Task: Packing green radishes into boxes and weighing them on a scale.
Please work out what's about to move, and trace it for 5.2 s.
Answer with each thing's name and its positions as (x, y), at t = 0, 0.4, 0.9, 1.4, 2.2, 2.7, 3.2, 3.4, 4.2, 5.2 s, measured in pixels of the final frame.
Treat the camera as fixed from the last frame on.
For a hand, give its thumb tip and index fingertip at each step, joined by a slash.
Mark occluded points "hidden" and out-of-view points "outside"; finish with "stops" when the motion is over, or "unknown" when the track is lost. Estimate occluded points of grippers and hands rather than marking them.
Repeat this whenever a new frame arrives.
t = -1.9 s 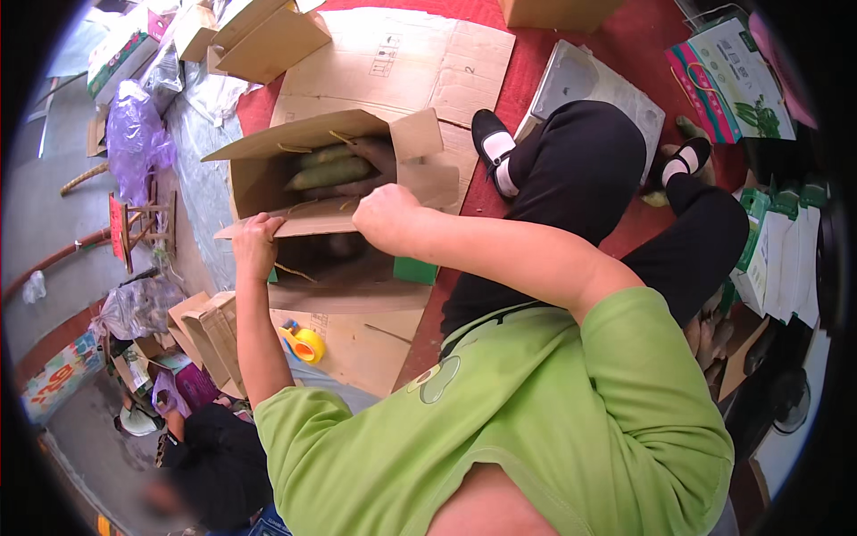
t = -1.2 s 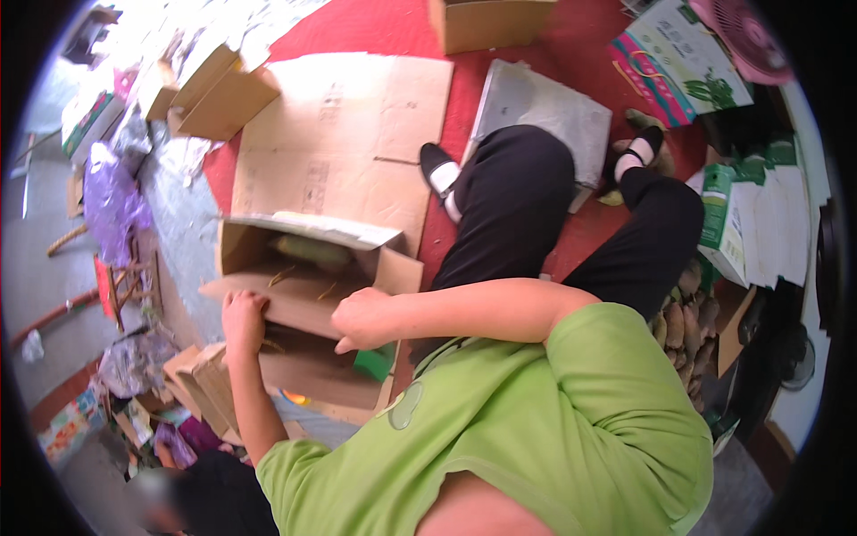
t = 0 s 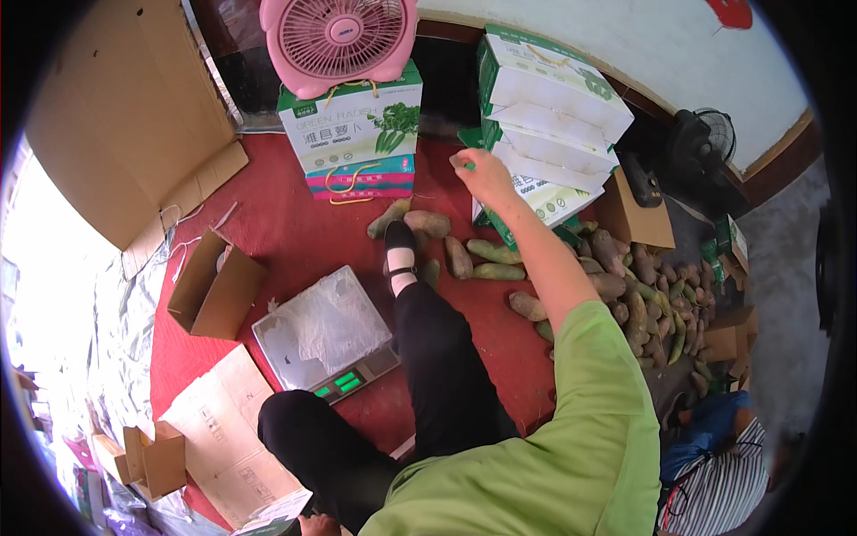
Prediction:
green and white gift box with yellow handles: (553, 87) (557, 87) (582, 106) (586, 115) (646, 134) (345, 187) (294, 300) (298, 303) (296, 321) (303, 320)
left hand: (329, 518)/(333, 523) (252, 464)/(255, 457) (289, 355)/(292, 341) (301, 371)/(302, 358) (305, 373)/(305, 359) (273, 377)/(217, 340) (248, 384)/(249, 388) (253, 382)/(256, 384) (250, 380)/(250, 376) (254, 388)/(253, 384)
right hand: (458, 171)/(461, 159) (481, 114)/(491, 91) (529, 138)/(549, 119) (484, 86)/(507, 89) (701, 140)/(687, 132) (469, 169)/(449, 190) (365, 255)/(366, 266) (384, 269)/(381, 270) (480, 408)/(483, 408) (564, 329)/(565, 324)

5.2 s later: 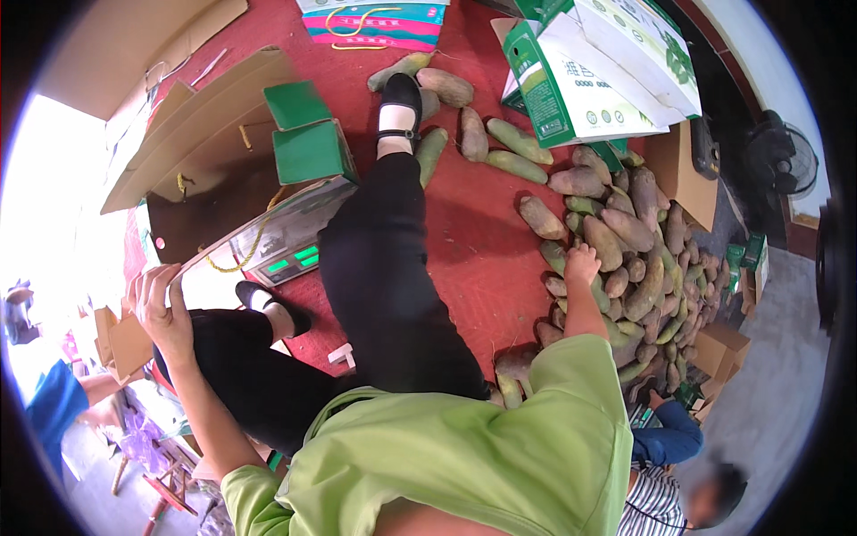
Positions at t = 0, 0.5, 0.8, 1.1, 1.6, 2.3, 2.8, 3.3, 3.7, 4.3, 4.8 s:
green and white gift box with yellow handles: (234, 188) (225, 192) (219, 193) (221, 199) (224, 193) (230, 183) (241, 186) (238, 190) (228, 195) (209, 204) (217, 192)
long brownish-green radish: (595, 284) (584, 242) (561, 236) (126, 187) hidden hidden hidden hidden hidden hidden hidden
plump pinkish-brown radish: (541, 217) (541, 217) (541, 217) (541, 217) (541, 217) (537, 215) (535, 214) (524, 218) (502, 232) (468, 138) (198, 202)
left hand: (175, 274)/(174, 269) (178, 276)/(180, 269) (185, 272)/(184, 269) (186, 277)/(187, 271) (187, 283)/(189, 276) (184, 282)/(184, 272) (185, 281)/(184, 276) (184, 285)/(181, 279) (186, 286)/(185, 279) (194, 294)/(194, 284) (194, 290)/(195, 278)
right hand: (571, 258)/(574, 252) (588, 259)/(589, 262) (637, 202)/(623, 216) outside (242, 222)/(239, 213) (503, 155)/(503, 147) (528, 236)/(547, 210) (536, 232)/(539, 204) (509, 241)/(510, 220) (472, 170)/(505, 101) (220, 223)/(200, 177)

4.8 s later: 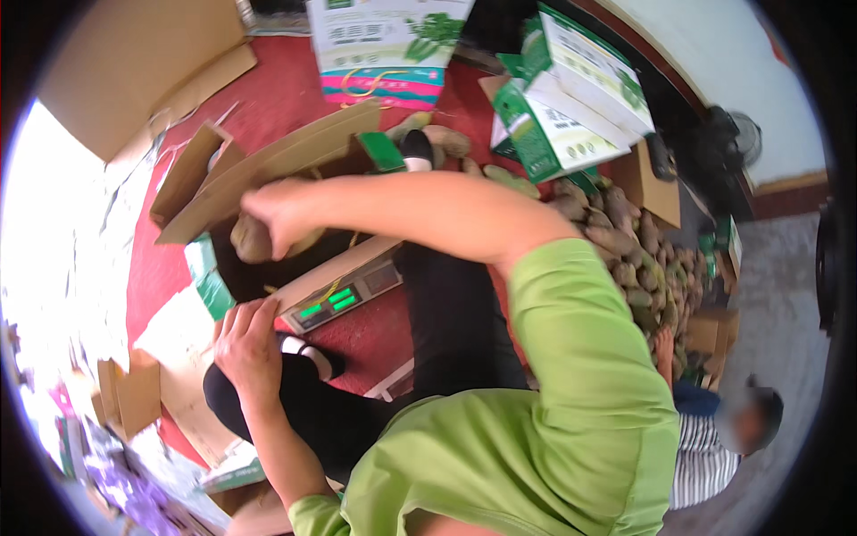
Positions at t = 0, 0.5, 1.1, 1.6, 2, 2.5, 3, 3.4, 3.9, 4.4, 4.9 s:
thick brown radish: (577, 260) (577, 260) (577, 260) (563, 256) (563, 256) (558, 259) (508, 171) (300, 207) hidden hidden hidden
left hand: (269, 317)/(272, 304) (262, 316)/(265, 304) (250, 310)/(251, 301) (247, 312)/(245, 304) (248, 314)/(249, 304) (264, 314)/(263, 305) (264, 317)/(267, 302) (265, 311)/(268, 301) (265, 310)/(266, 300) (259, 311)/(259, 301) (271, 312)/(254, 308)
right hand: (282, 258)/(256, 215) (252, 269)/(236, 248) (513, 235)/(517, 222) (562, 271)/(577, 250) (563, 270)/(581, 250) (558, 268)/(579, 253) (538, 192)/(544, 157) (324, 222)/(312, 163) (311, 221)/(303, 204) (481, 203)/(482, 195) (472, 203)/(490, 192)

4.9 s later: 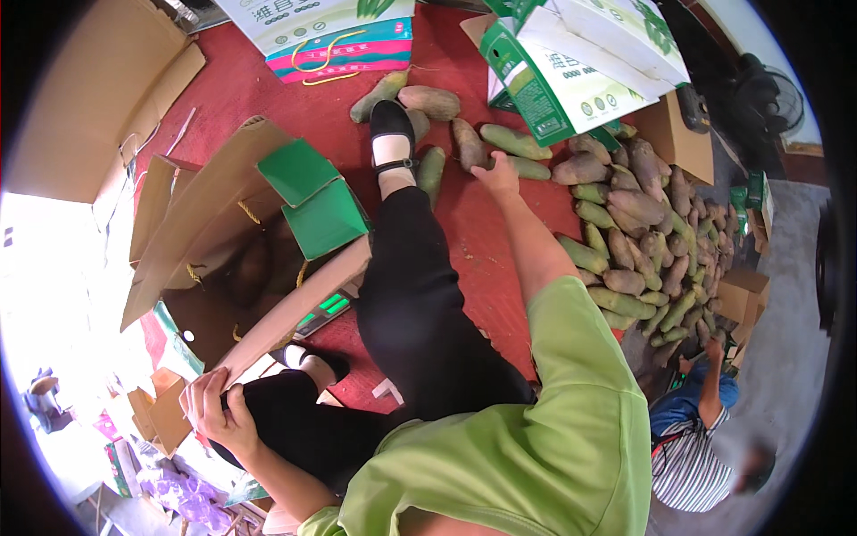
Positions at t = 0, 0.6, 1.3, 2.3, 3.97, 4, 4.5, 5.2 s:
green and white gift box with yellow handles: (248, 255) (254, 258) (235, 285) (247, 266) (239, 269) (239, 271) (230, 293) (226, 318)
tapered pinkish-brown radish: (469, 145) (473, 156) (472, 139) (277, 249) (277, 249) (277, 249) (277, 249) hidden
slender green radish: (529, 167) (529, 167) (529, 167) (529, 167) (525, 166) (527, 165) (448, 175) (222, 326)
right hand: (472, 171)/(493, 155) (472, 173)/(492, 153) (499, 159)/(485, 126) (404, 160)/(395, 139) (540, 170)/(536, 158) (553, 167)/(548, 154) (570, 158)/(524, 102) (213, 249)/(213, 224)

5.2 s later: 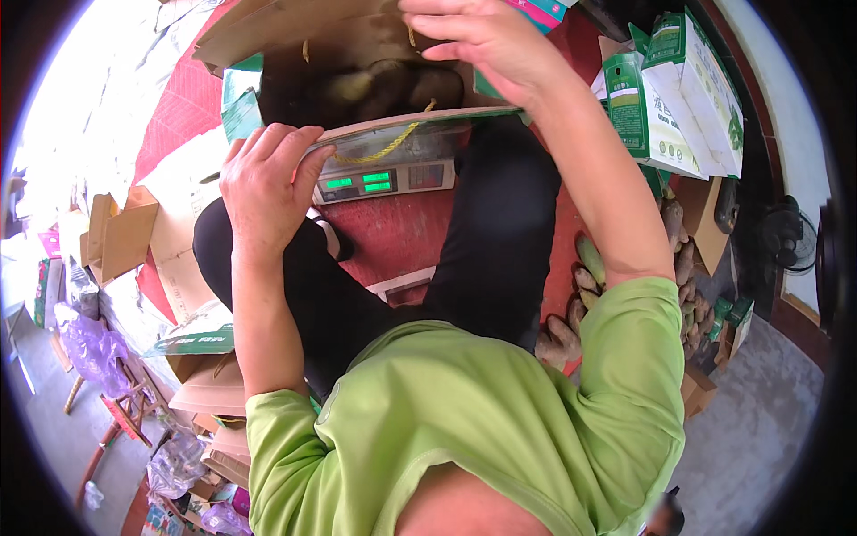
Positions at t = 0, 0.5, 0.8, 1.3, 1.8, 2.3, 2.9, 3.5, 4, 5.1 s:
green and white gift box with yellow handles: (362, 83) (391, 89) (413, 82) (407, 79) (378, 100) (384, 92) (366, 90) (365, 94) (379, 100) (389, 103)
long reddish-brown radish: hidden hidden hidden (533, 343) (524, 335) (547, 306) (661, 114) hidden hidden hidden
left hand: (328, 145)/(316, 134) (299, 140)/(300, 126) (289, 130)/(292, 116) (256, 126)/(253, 106) (269, 148)/(261, 115) (298, 159)/(291, 131) (302, 153)/(305, 133) (295, 141)/(298, 124) (278, 131)/(280, 107) (273, 147)/(269, 108)
right hand: (418, 18)/(407, 11) (570, 195)/(572, 185) (525, 320)/(524, 316) (533, 368)/(537, 368) (547, 332)/(556, 340) (554, 306)/(573, 298) (678, 136)/(715, 91) (563, 83)/(566, 58) (558, 312)/(558, 308) (496, 351)/(497, 341)

